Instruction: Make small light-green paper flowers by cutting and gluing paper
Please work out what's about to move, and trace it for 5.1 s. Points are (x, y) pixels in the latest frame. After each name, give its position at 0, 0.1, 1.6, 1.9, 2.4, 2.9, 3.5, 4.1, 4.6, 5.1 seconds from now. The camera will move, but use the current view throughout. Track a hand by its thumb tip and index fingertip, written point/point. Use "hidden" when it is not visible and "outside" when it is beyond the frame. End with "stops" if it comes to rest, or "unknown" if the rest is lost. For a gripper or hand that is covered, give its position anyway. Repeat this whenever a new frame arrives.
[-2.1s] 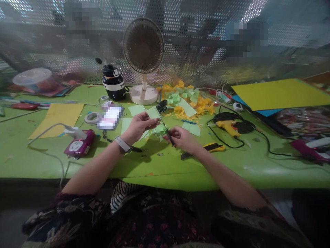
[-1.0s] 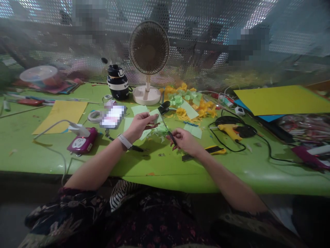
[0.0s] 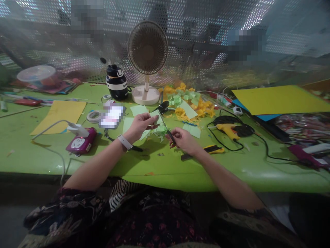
black-handled scissors: (169, 133) (169, 133) (167, 134) (166, 134) (166, 134) (168, 131) (176, 124) (177, 125) stops
small light-green paper piece: (156, 116) (156, 116) (156, 124) (155, 123) (156, 123) (155, 124) (156, 126) (156, 128) (157, 132) (153, 137)
left hand: (160, 116)/(151, 122) (160, 117)/(151, 123) (152, 107)/(158, 114) (155, 115)/(160, 112) (154, 118)/(159, 110) (152, 118)/(157, 111) (156, 121)/(157, 114) (157, 123)/(160, 117) (160, 126)/(164, 122) (159, 125)/(163, 123)
right hand: (162, 136)/(171, 138) (162, 136)/(171, 138) (160, 138)/(170, 140) (160, 139)/(169, 140) (160, 139)/(169, 139) (166, 133)/(169, 138) (170, 124)/(176, 127) (166, 134)/(162, 125) (162, 137)/(160, 134) (165, 134)/(161, 132)

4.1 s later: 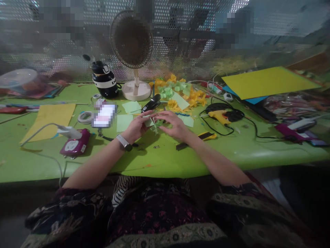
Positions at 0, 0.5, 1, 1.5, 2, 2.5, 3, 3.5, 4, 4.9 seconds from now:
small light-green paper piece: (150, 123) (150, 126) (148, 132) (145, 137) stops
thin light-green paper strip: hidden hidden (162, 148) (162, 147) (162, 148) (162, 131) (160, 125) hidden hidden hidden
bunch of light-green paper strips: (154, 122) (153, 120) (154, 121) (148, 119) (149, 114) (157, 124) stops
dark blue pen-like tool: (183, 114) (183, 114) (183, 114) (183, 114) (183, 114) (183, 114) (183, 114) (181, 113) (180, 113) (167, 122)
left hand: (150, 117)/(152, 111) (153, 120)/(156, 115) (152, 119)/(155, 116) (151, 121)/(150, 116) (151, 117)/(152, 114) (158, 121)/(158, 124) (159, 127)/(159, 123) (159, 125)/(157, 122) (157, 125)/(158, 122) (159, 123)/(157, 121)
right hand: (159, 127)/(155, 119) (156, 130)/(154, 128) (158, 127)/(155, 125) (166, 146)/(163, 144) (167, 145)/(165, 145) (164, 130)/(164, 130) (162, 124)/(162, 123) (184, 116)/(180, 113) (183, 116)/(178, 113) (167, 124)/(163, 124)

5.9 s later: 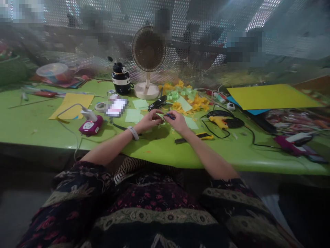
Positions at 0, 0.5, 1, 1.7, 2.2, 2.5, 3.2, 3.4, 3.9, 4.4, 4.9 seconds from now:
left hand: (162, 122)/(162, 115) (160, 117)/(158, 113) (159, 119)/(157, 116) (158, 115)/(157, 117) (158, 116)/(158, 115) (158, 115)/(158, 115) (159, 116)/(158, 116) (159, 115)/(159, 116) (159, 116)/(158, 116) (159, 113)/(157, 115) (160, 116)/(159, 118)
right hand: (162, 117)/(165, 117) (162, 113)/(167, 116) (162, 111)/(166, 115) (162, 110)/(165, 115) (159, 115)/(165, 122) (160, 115)/(166, 122) (161, 117)/(165, 123) (161, 117)/(165, 124) (160, 118)/(163, 125) (159, 120)/(161, 118) (162, 124)/(161, 122)

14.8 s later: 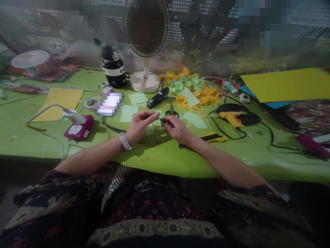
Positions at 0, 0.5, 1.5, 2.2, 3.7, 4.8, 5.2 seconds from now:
bunch of light-green paper strips: (159, 118) (155, 111) (161, 126) (165, 121) (162, 122) (162, 122) (161, 119)
dark blue pen-like tool: (168, 122) (172, 120) (171, 124) (177, 115) (172, 122) stops
left hand: (158, 116)/(156, 116) (154, 108)/(152, 112) (161, 123)/(158, 128) (164, 123)/(164, 123) (161, 120)/(161, 119) (161, 120)/(160, 120) (160, 118)/(158, 116)
right hand: (162, 124)/(160, 122) (167, 121)/(167, 120) (161, 128)/(165, 126) (167, 115)/(171, 118) (164, 119)/(168, 127) (162, 121)/(164, 129) (162, 122)/(162, 121)

